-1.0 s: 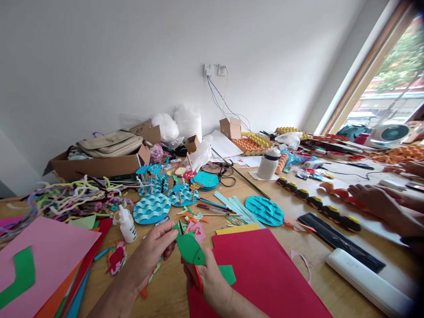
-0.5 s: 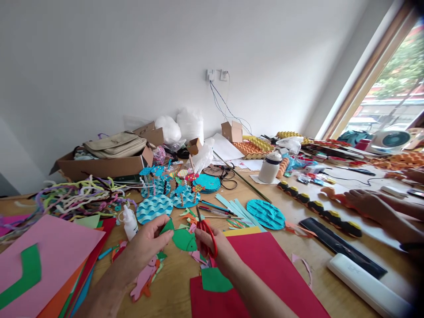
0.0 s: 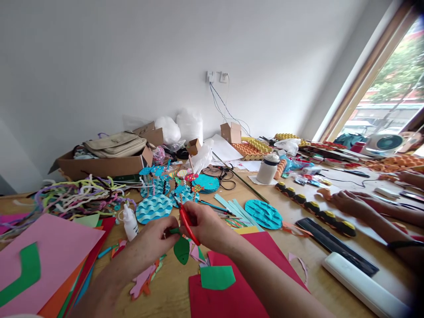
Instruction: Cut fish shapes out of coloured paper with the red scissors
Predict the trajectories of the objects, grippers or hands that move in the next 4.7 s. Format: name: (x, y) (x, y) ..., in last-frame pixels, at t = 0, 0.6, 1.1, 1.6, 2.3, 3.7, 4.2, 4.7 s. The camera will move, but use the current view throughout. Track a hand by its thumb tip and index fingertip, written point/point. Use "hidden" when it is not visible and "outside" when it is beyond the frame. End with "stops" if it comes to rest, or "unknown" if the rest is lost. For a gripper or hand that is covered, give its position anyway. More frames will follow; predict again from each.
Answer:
red scissors: (186, 222) (210, 203) (198, 212) (195, 228) (188, 252) (192, 251) stops
green paper fish: (182, 248) (178, 212) (160, 219) (148, 220) (149, 223) (154, 222) stops
left hand: (180, 234)/(181, 236) (173, 210)/(172, 209) (178, 213)/(174, 228) (170, 214)/(171, 225) (170, 213)/(166, 212) (173, 216)/(170, 209) (175, 214)/(172, 210) (174, 215)/(173, 216)
right hand: (183, 229)/(186, 224) (195, 209)/(201, 207) (181, 216)/(189, 214) (182, 226)/(188, 237) (176, 244)/(182, 260) (183, 242)/(188, 257) stops

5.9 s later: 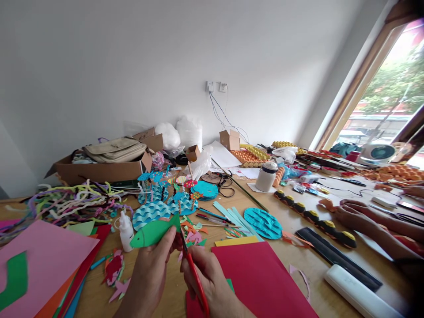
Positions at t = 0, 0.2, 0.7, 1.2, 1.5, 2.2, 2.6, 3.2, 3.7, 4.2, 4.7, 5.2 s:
red scissors: (191, 264) (192, 264) (191, 265) (192, 267) (192, 268) (192, 271) (193, 271) (193, 271) (193, 272) (194, 273) (197, 271) (198, 257)
green paper fish: (152, 232) (153, 232) (153, 231) (153, 231) (153, 231) (155, 232) (156, 233) (157, 231) (158, 232) (159, 239) (160, 246) (164, 248)
left hand: (178, 225)/(175, 225) (178, 225)/(176, 225) (179, 226)/(179, 229) (175, 230)/(176, 234) (178, 232)/(179, 239) (176, 236)/(182, 241) stops
right hand: (180, 255)/(188, 274) (181, 255)/(189, 275) (181, 260)/(192, 277) (183, 264)/(194, 281) (183, 263)/(194, 281) (184, 269)/(196, 284) (182, 268)/(194, 285) (184, 268)/(199, 284) (184, 268)/(199, 284) (189, 271)/(200, 285) (193, 267)/(204, 281) (189, 257)/(198, 268)

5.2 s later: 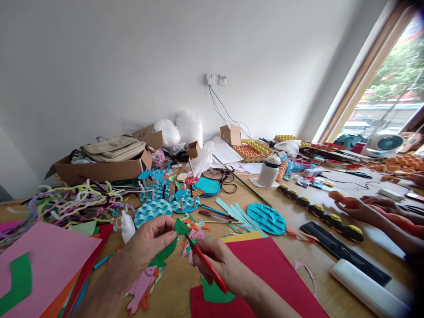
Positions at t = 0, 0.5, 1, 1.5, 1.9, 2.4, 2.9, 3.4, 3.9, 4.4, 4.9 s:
red scissors: (201, 257) (199, 261) (199, 261) (200, 262) (200, 262) (200, 263) (199, 263) (198, 266) (197, 267) stops
green paper fish: (166, 249) (174, 255) (177, 257) (179, 259) (179, 258) (177, 260) (176, 262) (172, 265) (168, 268) (165, 270) (164, 270)
left hand: (180, 233)/(176, 235) (184, 229)/(179, 239) (188, 230)/(183, 241) (191, 229)/(186, 241) (189, 229)/(184, 245) (188, 231)/(181, 244) (185, 232)/(178, 246) (187, 233)/(176, 247) (184, 237)/(174, 249) (184, 242)/(175, 254) (184, 243)/(182, 252)
right hand: (191, 257)/(201, 268) (190, 253)/(189, 271) (189, 254)/(190, 272) (191, 253)/(194, 273) (190, 253)/(195, 273) (190, 255)/(196, 276) (188, 258)/(197, 277) (185, 260)/(197, 277) (186, 268)/(198, 280) (187, 264)/(200, 280) (186, 264)/(200, 282)

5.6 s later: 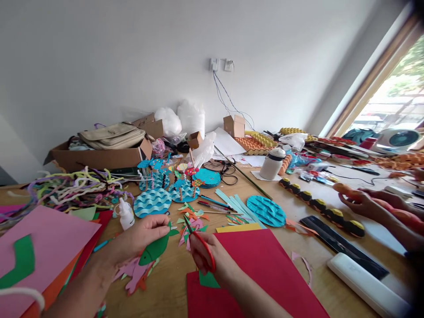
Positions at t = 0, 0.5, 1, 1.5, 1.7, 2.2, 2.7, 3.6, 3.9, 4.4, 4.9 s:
red scissors: (198, 242) (199, 239) (209, 231) (221, 250) (216, 257) (222, 249) (228, 228) (202, 215) (200, 216) (206, 217) (180, 246)
green paper fish: (156, 247) (134, 254) (138, 267) (138, 267) (138, 267) (138, 267) (138, 267) hidden hidden hidden hidden
green paper piece with fish outline: (210, 278) (210, 278) (210, 278) (210, 278) (214, 277) (217, 268) (206, 245) (181, 219) (178, 223) (169, 219) (131, 215)
left hand: (172, 226)/(169, 233) (145, 241)/(146, 241) (145, 246)/(154, 239) (199, 284)/(208, 268) (201, 282)/(207, 264) (196, 262)/(206, 263) (182, 254)/(197, 260) (185, 215)/(184, 217) (186, 222)/(187, 221) (182, 224)/(183, 224) (155, 208)/(151, 214)
right hand: (190, 232)/(192, 252) (197, 228)/(193, 248) (203, 219)/(202, 236) (230, 263)/(223, 252) (230, 274)/(220, 258) (227, 260)/(228, 254) (214, 233)/(220, 230) (188, 227)/(195, 220) (189, 231)/(194, 223) (190, 224)/(197, 219) (170, 241)/(175, 255)

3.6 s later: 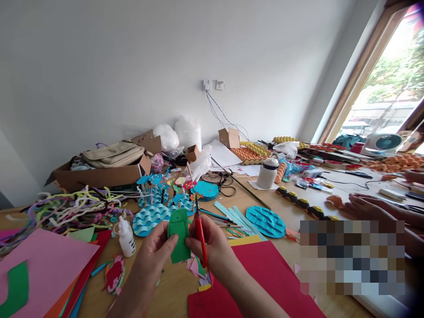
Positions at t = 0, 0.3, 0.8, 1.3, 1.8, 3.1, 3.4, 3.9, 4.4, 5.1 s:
red scissors: (199, 230) (198, 231) (203, 231) (179, 264) (177, 266) (180, 266) stops
green paper piece with fish outline: (179, 235) (176, 239) (168, 235) (133, 233) (139, 236) (140, 234) stops
left hand: (183, 231)/(182, 233) (185, 238)/(185, 236) (180, 240)/(182, 240) (155, 226)/(151, 232) (160, 227)/(157, 222) (165, 227)/(159, 222) (163, 228)/(158, 222) (165, 229)/(160, 225) (164, 228)/(160, 222) (166, 230)/(163, 232)
right hand: (187, 243)/(193, 236) (188, 247)/(192, 239) (188, 240)/(194, 234) (170, 258)/(174, 273) (168, 258)/(177, 275) (168, 259)/(178, 277) (170, 257)/(179, 277) (169, 258)/(176, 276) (168, 258)/(179, 276) (169, 258)/(180, 277)

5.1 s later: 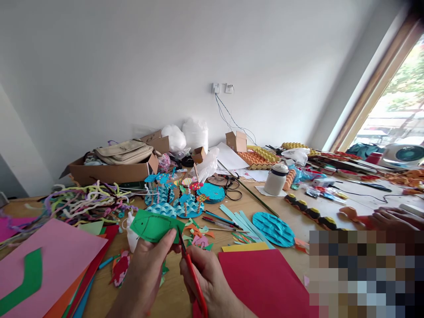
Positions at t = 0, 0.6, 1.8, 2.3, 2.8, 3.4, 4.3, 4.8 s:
left hand: (176, 228)/(173, 231) (173, 229)/(172, 236) (171, 237)/(171, 239) (169, 238)/(170, 243) (169, 242)/(173, 245) (171, 244)/(169, 251) (169, 242)/(169, 250) (169, 237)/(168, 242)
right hand: (180, 256)/(188, 277) (180, 262)/(191, 279) (183, 266)/(195, 280) (184, 269)/(197, 283) (185, 273)/(201, 283) (184, 276)/(203, 282) (183, 272)/(202, 280) (182, 271)/(201, 280)

